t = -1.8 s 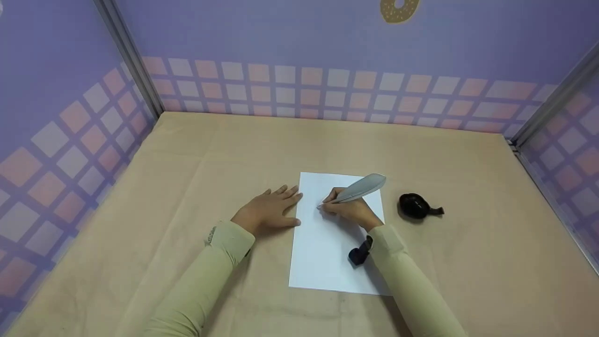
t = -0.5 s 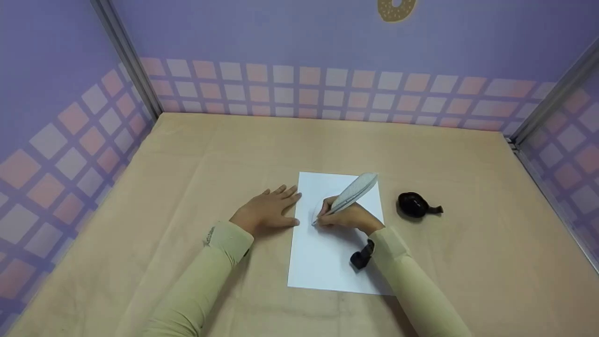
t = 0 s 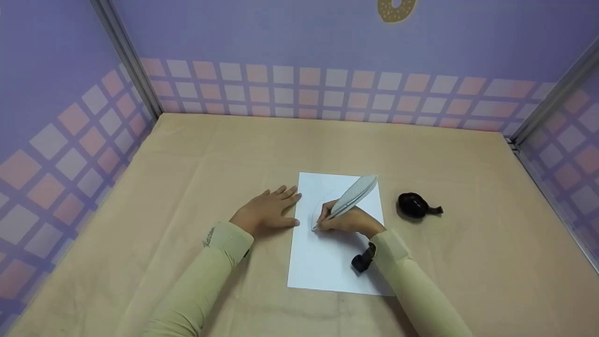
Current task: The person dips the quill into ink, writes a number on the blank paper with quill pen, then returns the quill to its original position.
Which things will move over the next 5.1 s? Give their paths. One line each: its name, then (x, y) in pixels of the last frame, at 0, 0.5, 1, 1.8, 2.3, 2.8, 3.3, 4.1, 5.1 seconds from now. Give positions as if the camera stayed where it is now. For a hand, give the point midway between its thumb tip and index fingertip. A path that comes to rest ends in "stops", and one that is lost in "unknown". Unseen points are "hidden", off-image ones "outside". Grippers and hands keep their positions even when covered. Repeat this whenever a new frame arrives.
white feather quill pen: (345, 203) (346, 207) (346, 209) (346, 213) (347, 215) (348, 217) (350, 220) (354, 226) (361, 228)
right hand: (317, 223) (317, 227) (317, 232) (318, 238) (320, 242) (321, 246) (325, 250) (330, 255) (343, 261)

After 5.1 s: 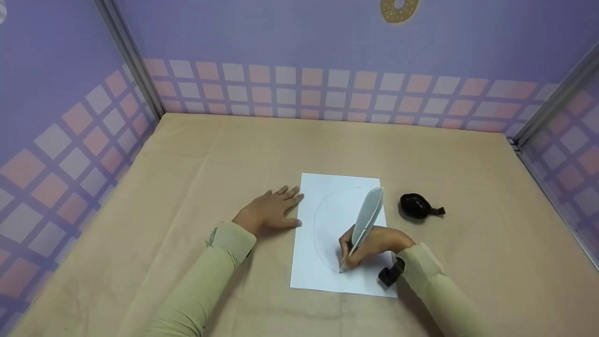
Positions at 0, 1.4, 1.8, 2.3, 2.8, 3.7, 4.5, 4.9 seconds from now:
white feather quill pen: (363, 228) (376, 227) (379, 225) (382, 222) (386, 217) (390, 211) (394, 204) (396, 200)
right hand: (345, 261) (363, 260) (366, 259) (369, 256) (374, 251) (377, 244) (378, 235) (376, 230)

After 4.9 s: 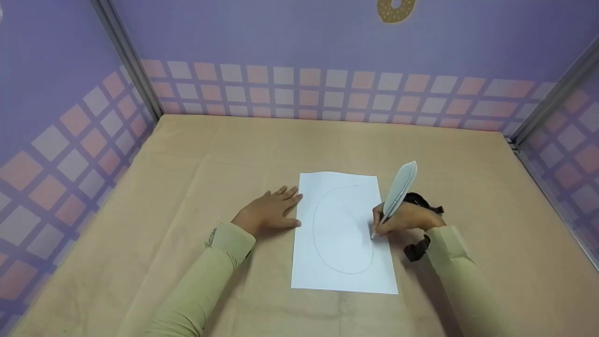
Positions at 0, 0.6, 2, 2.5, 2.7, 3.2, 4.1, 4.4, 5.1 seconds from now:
white feather quill pen: (395, 199) (395, 196) (389, 194) (383, 195) (381, 194) (375, 195) (364, 196) (360, 197) (353, 200)
right hand: (375, 230) (371, 221) (359, 213) (352, 212) (350, 212) (346, 212) (337, 214) (333, 216) (326, 219)

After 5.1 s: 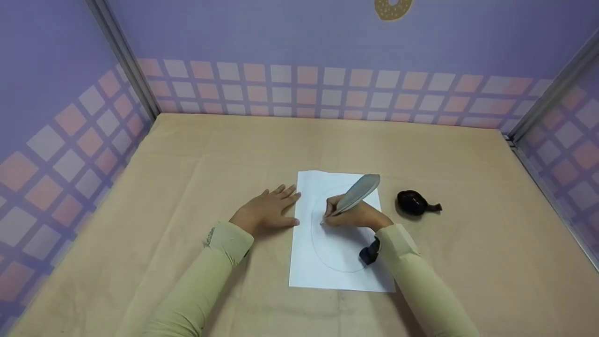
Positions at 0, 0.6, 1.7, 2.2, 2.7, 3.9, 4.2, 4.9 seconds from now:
white feather quill pen: (351, 198) (347, 201) (342, 205) (342, 205) (347, 202) (388, 197) (404, 197) (436, 201)
right hand: (324, 217) (320, 221) (316, 227) (317, 226) (317, 222) (350, 207) (363, 204) (391, 198)

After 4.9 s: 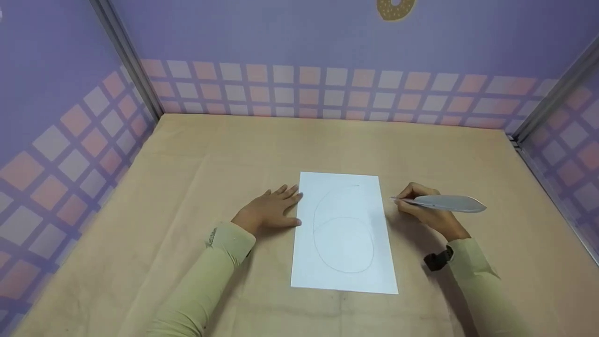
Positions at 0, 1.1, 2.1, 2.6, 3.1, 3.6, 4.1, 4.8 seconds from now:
white feather quill pen: (438, 202) (469, 211) (462, 221) (460, 230) (453, 235) (443, 242) (437, 246) (436, 247)
right hand: (393, 199) (431, 199) (428, 206) (430, 207) (429, 208) (431, 210) stops

